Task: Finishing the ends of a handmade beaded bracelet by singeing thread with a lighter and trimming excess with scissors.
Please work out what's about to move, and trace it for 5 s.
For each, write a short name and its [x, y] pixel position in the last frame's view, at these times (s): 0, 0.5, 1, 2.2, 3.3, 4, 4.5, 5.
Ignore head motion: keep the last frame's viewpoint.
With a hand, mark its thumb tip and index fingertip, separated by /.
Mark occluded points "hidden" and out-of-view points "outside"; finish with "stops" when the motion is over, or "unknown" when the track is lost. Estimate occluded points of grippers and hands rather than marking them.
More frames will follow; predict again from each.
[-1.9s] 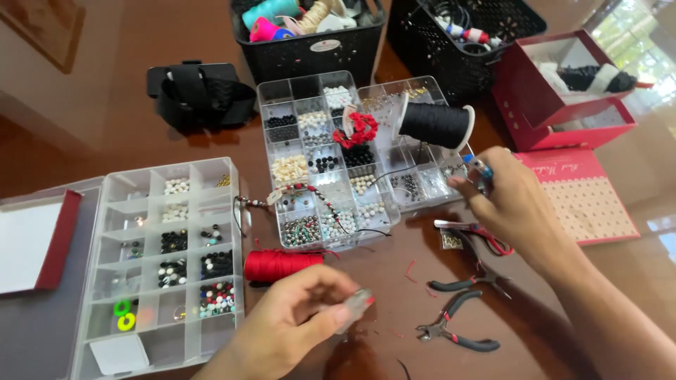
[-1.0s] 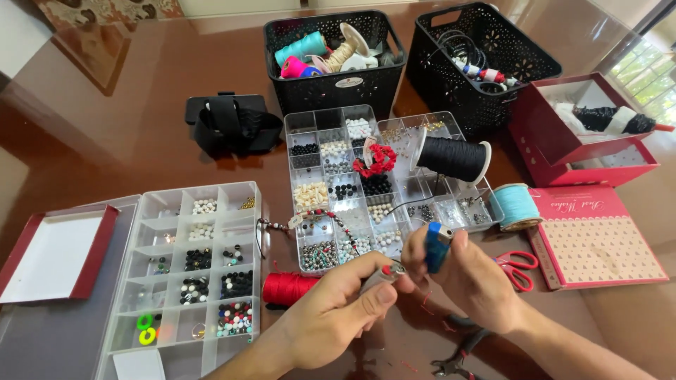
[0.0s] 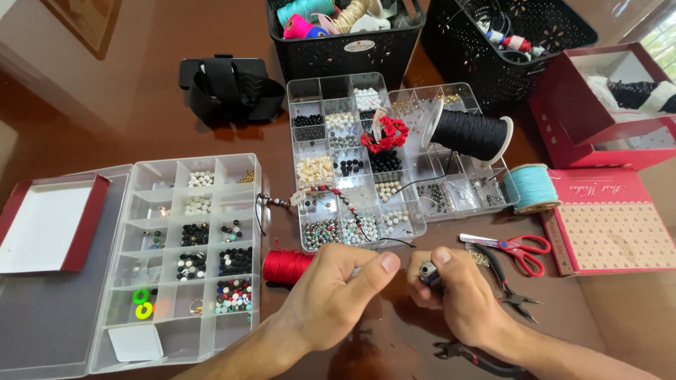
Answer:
white lighter: [364, 270] [386, 271] [389, 269] [384, 287] [394, 367] stops
blue lighter: [430, 274] [415, 275] [411, 272] [442, 243] [430, 259] stops
left hand: [394, 256]/[345, 285] [382, 251]/[371, 299] [384, 252]/[363, 296] [399, 295]/[364, 296] [382, 242]/[389, 243] [384, 237]/[391, 244] stops
right hand: [435, 249]/[424, 297] [425, 251]/[408, 296] [421, 250]/[412, 293] [452, 215]/[433, 259] [428, 230]/[443, 274] [435, 236]/[457, 263] [432, 234]/[448, 274] [435, 234]/[446, 277]

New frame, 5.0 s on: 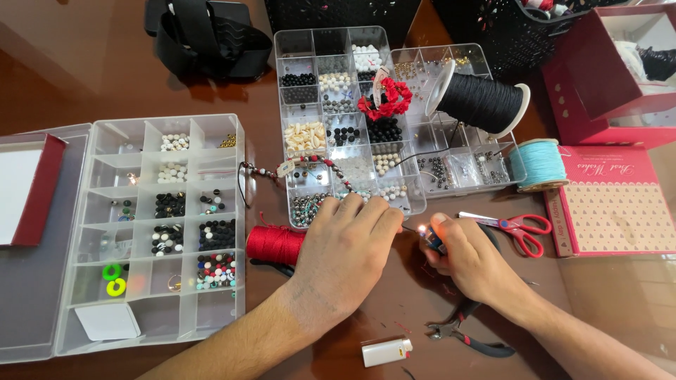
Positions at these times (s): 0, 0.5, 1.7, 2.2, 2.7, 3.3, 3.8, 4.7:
blue lighter: [434, 241] [434, 240] [436, 237] [429, 254] [423, 270] [413, 267] [414, 270] [418, 271]
left hand: [383, 213]/[385, 229] [380, 215]/[383, 230] [375, 220]/[384, 231] [379, 224]/[387, 233] [377, 228]/[391, 232] [393, 226]/[398, 233] [388, 221]/[396, 228] [386, 227]/[393, 235]
right hand: [436, 214]/[444, 260] [438, 212]/[442, 257] [436, 209]/[441, 255] [437, 220]/[451, 256] [408, 283]/[414, 258] [400, 280]/[408, 252] stops

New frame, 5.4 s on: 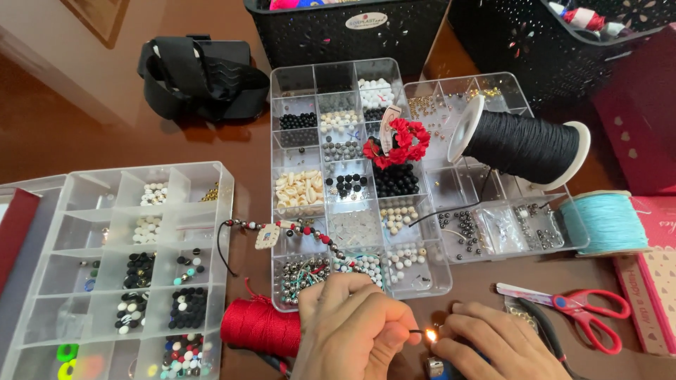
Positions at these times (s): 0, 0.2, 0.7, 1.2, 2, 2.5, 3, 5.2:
beaded bracelet with tag: [294, 227] [295, 228] [295, 231] [297, 226] hidden hidden [311, 236] hidden
left hand: [405, 324]/[405, 333] [405, 327]/[406, 335] [405, 321]/[407, 337] [425, 324]/[414, 339] unknown
right hand: [450, 360]/[436, 343] [452, 366]/[439, 344] outside/[437, 345] [450, 337]/[437, 349] unknown

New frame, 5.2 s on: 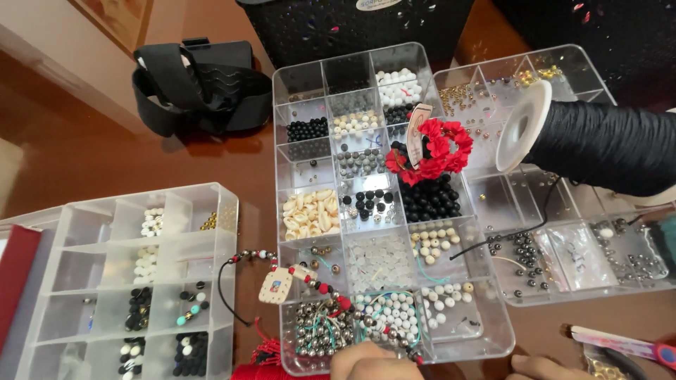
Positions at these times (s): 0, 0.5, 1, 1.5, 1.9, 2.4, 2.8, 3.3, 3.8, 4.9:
beaded bracelet with tag: hidden [307, 285] [311, 280] [290, 330] [293, 318] [297, 317] [295, 308] [290, 319] [320, 344] outside
right hand: [647, 373]/[621, 363] [623, 368]/[596, 358] outside outside outside outside outside outside unknown

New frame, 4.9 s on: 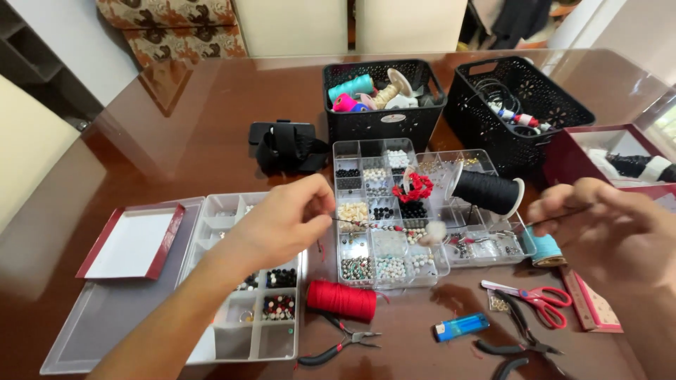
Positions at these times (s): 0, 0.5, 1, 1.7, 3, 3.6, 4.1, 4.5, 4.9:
beaded bracelet with tag: [420, 231] [433, 306] [416, 333] [427, 355] [421, 333] [436, 350] [426, 354] stops
red thread spool: [341, 300] [341, 300] [341, 300] [341, 300] [341, 300] [341, 300] [341, 300] [353, 300] [360, 311]
left hand: [320, 221]/[326, 217] [303, 325]/[312, 304] [332, 357]/[342, 338] [398, 349]/[400, 342] [417, 346]/[413, 342] [417, 337]/[405, 334] [389, 343]/[388, 322] [341, 310]/[342, 299] [329, 310]/[345, 301]
right hand: [605, 194]/[588, 209] [637, 288]/[624, 286] [544, 339]/[528, 321] [493, 342]/[479, 332] [425, 333]/[424, 342] [452, 343]/[441, 333] [500, 318]/[491, 318] [550, 323]/[550, 308] [551, 334]/[541, 319]

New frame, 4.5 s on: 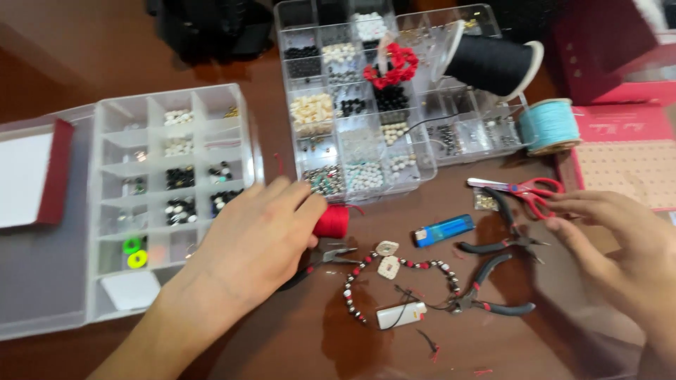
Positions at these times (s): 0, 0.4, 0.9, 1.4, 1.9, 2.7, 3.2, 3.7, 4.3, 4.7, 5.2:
red thread spool: [322, 221] [332, 229] [359, 240] [359, 238] [366, 252] [349, 252] stops
red-handled scissors: [520, 190] [520, 190] [520, 190] [520, 190] [520, 190] [527, 190] [553, 218] [404, 228] [387, 235] [391, 241] [392, 249]
left hand: [308, 234]/[307, 223] [295, 235]/[313, 223] [335, 243]/[341, 238] [318, 246]/[334, 246] [365, 228]/[398, 230] [348, 191]/[352, 191] [339, 196]/[343, 201] [344, 190]/[351, 198] [355, 185]/[359, 193] [320, 189]/[344, 160] [345, 241]/[367, 225]
right hand: [549, 225]/[551, 208] [549, 236]/[538, 220] [460, 250]/[445, 226] [395, 213]/[410, 214] [407, 205]/[400, 198] [565, 212]/[552, 186] [560, 237]/[550, 219] [420, 255]/[411, 232] [397, 254]/[387, 244] [402, 255]/[404, 271] [402, 264]/[398, 276]

